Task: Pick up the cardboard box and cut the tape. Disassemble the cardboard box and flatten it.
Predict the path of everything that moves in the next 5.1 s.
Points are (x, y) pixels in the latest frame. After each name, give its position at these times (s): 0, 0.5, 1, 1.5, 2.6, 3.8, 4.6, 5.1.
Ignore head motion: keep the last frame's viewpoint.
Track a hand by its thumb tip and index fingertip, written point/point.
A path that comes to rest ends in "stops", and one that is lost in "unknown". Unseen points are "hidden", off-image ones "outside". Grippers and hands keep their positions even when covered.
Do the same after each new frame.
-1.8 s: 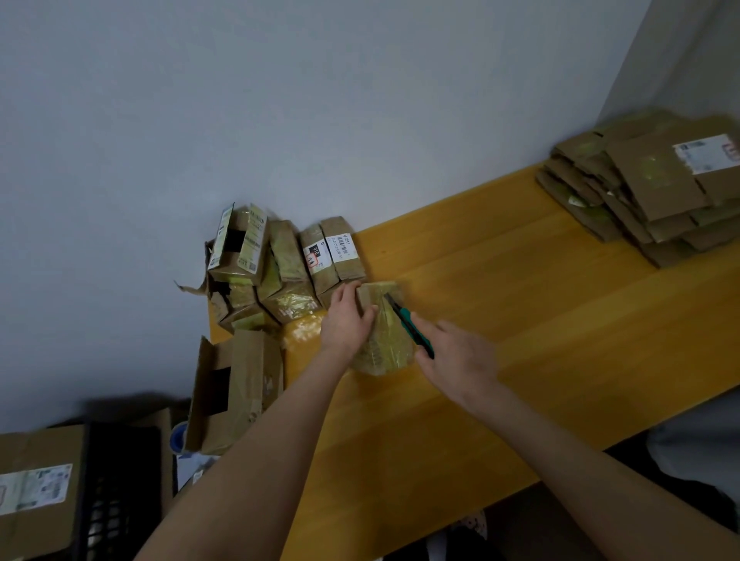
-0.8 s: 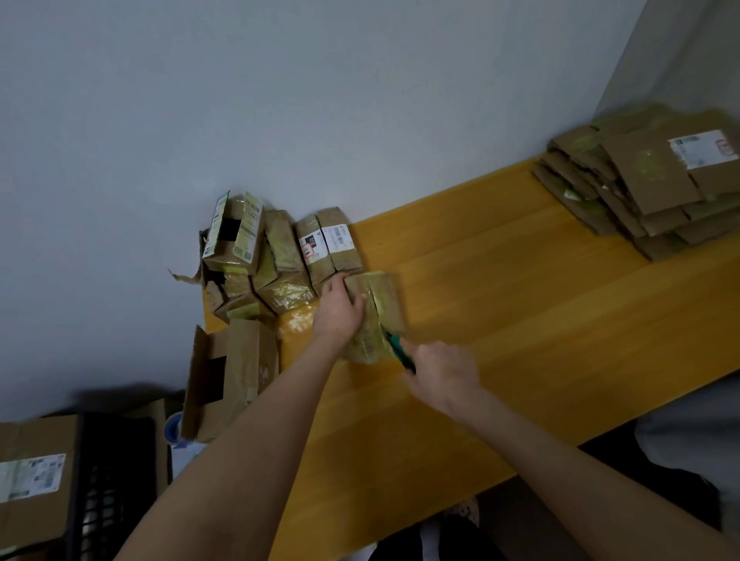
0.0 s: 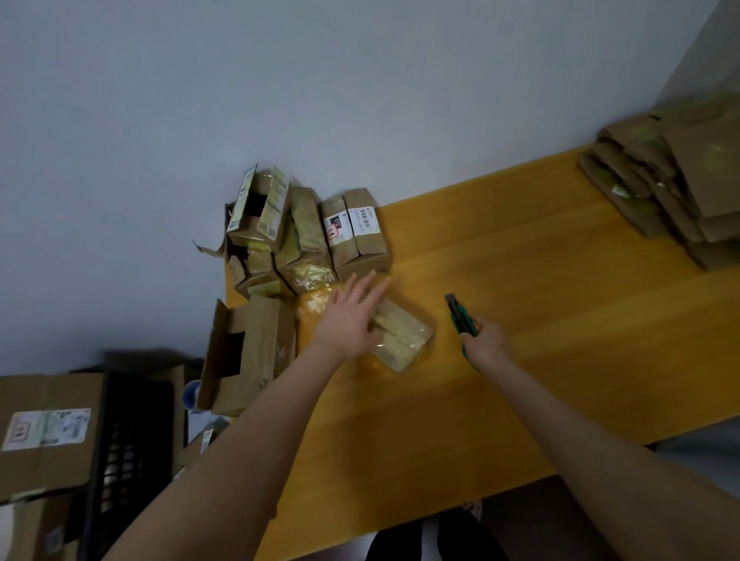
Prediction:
small cardboard box with yellow tape: (395, 333) (393, 345) (398, 350) (396, 347) (412, 273) (408, 277) (391, 268) (389, 254)
left hand: (381, 328)/(387, 274) (396, 325)/(370, 294) (382, 328)/(371, 305) (368, 318)/(370, 327) (380, 247)/(381, 261) (360, 244)/(365, 243) (355, 213)/(341, 188) (358, 276)/(340, 258)
right hand: (464, 331)/(470, 313) (410, 324)/(426, 334) (406, 333)/(407, 339) (429, 334)/(429, 330) (453, 234)/(451, 252) (459, 231)/(466, 250) (435, 230)/(440, 262) (441, 241)/(441, 272)

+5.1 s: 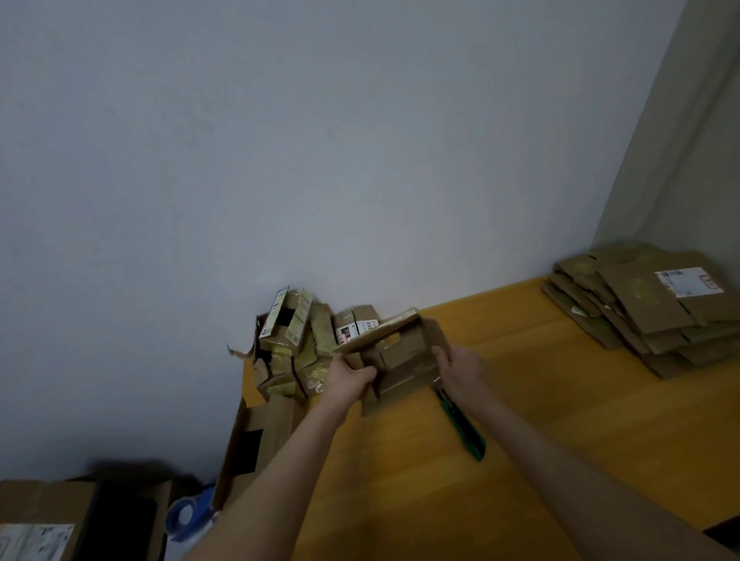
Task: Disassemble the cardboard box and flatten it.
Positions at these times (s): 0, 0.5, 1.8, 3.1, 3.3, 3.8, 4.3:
small cardboard box with yellow tape: (395, 356) (407, 350) (411, 371) (404, 357) (402, 362) (414, 350) (404, 388)
left hand: (371, 374)/(355, 359) (357, 337)/(371, 358) (387, 390)/(382, 335) (391, 355)/(351, 338) (378, 374)/(368, 355) (355, 352)/(358, 363) (358, 403)/(353, 387)
right hand: (436, 346)/(437, 371) (449, 351)/(441, 355) (437, 382)/(439, 342) (444, 340)/(437, 360) (443, 342)/(441, 363) (465, 347)/(452, 344) (438, 374)/(444, 384)

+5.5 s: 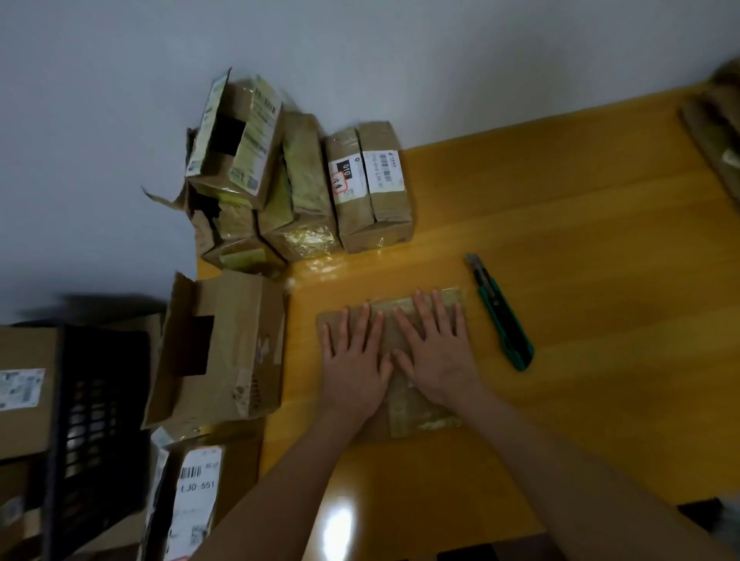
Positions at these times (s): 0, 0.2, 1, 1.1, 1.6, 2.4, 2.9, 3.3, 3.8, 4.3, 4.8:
small cardboard box with yellow tape: (394, 363) (394, 363) (395, 360) (396, 366) (398, 353) (512, 290) outside outside outside outside outside
left hand: (390, 353)/(377, 314) (391, 354)/(376, 316) (393, 391)/(377, 350) (395, 394)/(379, 352) (371, 376)/(333, 333) (477, 307)/(450, 304) outside outside outside outside (580, 300)/(545, 246)
right hand: (394, 348)/(397, 305) (392, 347)/(396, 305) (403, 381)/(407, 335) (404, 384)/(406, 337) (428, 366)/(464, 311) (615, 325)/(629, 296) outside outside outside outside (619, 251)/(618, 197)

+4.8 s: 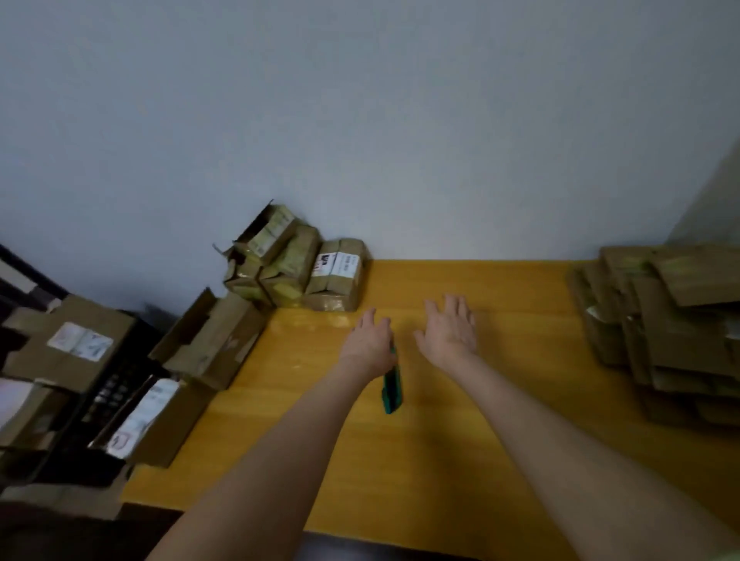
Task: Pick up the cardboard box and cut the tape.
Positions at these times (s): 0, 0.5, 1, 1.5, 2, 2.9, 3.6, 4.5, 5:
green utility knife: (392, 382) (392, 382) (392, 382) (392, 382) (392, 382) (392, 382) (382, 358) (299, 352) (297, 354)
cardboard box with white shipping label: (336, 274) (336, 274) (332, 277) (314, 338) (310, 351) (324, 340) (314, 363) (300, 332) (297, 321)
left hand: (393, 352)/(385, 318) (298, 348)/(282, 323) (311, 309)/(303, 298) (290, 342)/(290, 347) (287, 330)/(288, 327) (292, 317)/(306, 317) (297, 339)/(295, 331) (279, 323)/(278, 315) (278, 313)/(271, 308)
right hand: (415, 326)/(427, 298) (314, 328)/(340, 304) (330, 289)/(358, 281) (296, 366)/(303, 343) (320, 341)/(324, 348) (302, 337)/(315, 345) (371, 377)/(393, 358) (284, 347)/(303, 311) (278, 348)/(296, 318)

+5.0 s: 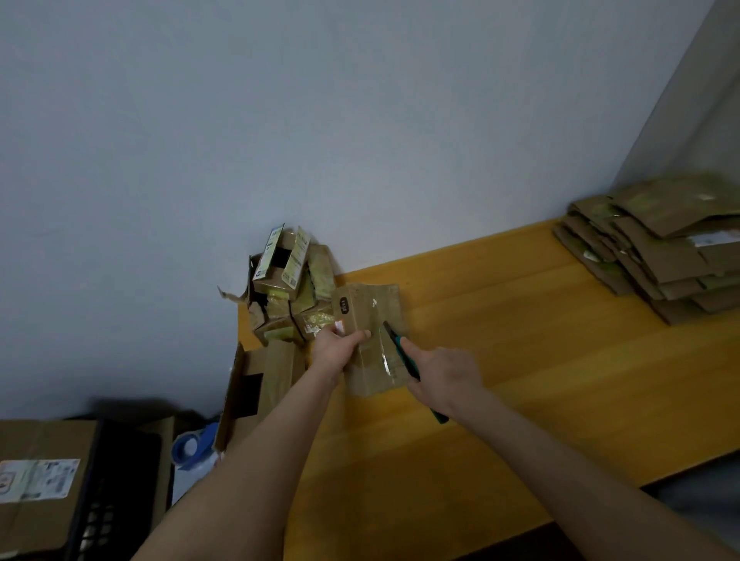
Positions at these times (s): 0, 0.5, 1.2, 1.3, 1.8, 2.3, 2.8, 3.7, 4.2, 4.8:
green utility knife: (412, 367) (415, 349) (440, 363) (440, 343) (444, 362) (442, 367) (461, 383) (442, 344) (442, 351) (452, 356)
cardboard box with white shipping label: (371, 338) (378, 334) (344, 301) (357, 310) (385, 375) (393, 373) (391, 369) (391, 345) stops
left hand: (370, 333)/(357, 330) (380, 329)/(366, 328) (345, 300)/(315, 301) (357, 309)/(306, 300) (354, 372)/(320, 371) (394, 389)/(352, 338) (429, 402)/(418, 330) (409, 367)/(369, 302) (406, 362)/(368, 301) (386, 314)/(327, 302)
right hand: (401, 366)/(400, 330) (407, 347)/(406, 310) (430, 365)/(431, 349) (433, 348)/(434, 347) (438, 362)/(441, 367) (435, 362)/(436, 370) (455, 379)/(452, 387) (439, 343)/(432, 314) (439, 351)/(433, 322) (449, 351)/(447, 362)

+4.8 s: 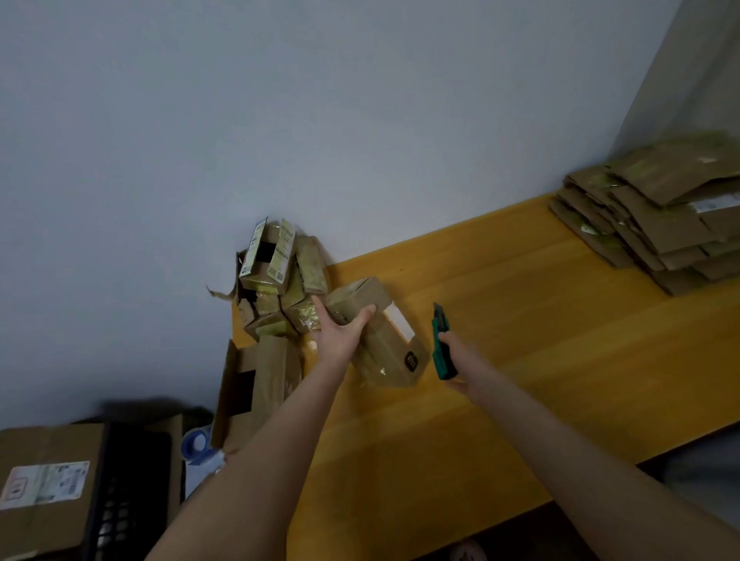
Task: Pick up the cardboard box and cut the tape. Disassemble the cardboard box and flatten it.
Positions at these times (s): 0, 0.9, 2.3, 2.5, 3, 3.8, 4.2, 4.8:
green utility knife: (442, 342) (431, 347) (417, 344) (419, 345) (433, 349) (457, 374) stops
cardboard box with white shipping label: (377, 332) (365, 366) (370, 342) (369, 341) (365, 375) (379, 310) (385, 309) (388, 308)
left hand: (373, 305)/(314, 296) (401, 397)/(382, 317) (389, 356)/(342, 298) (388, 354)/(341, 297) (374, 337)/(308, 331) (371, 307)/(355, 299) (369, 306)/(361, 296) (377, 305)/(350, 297)
right hand: (438, 338)/(438, 349) (428, 339)/(425, 351) (413, 346)/(410, 330) (417, 348)/(408, 334) (435, 361)/(439, 349) (390, 314)/(389, 299) (402, 320)/(394, 308) (400, 303)/(425, 288)

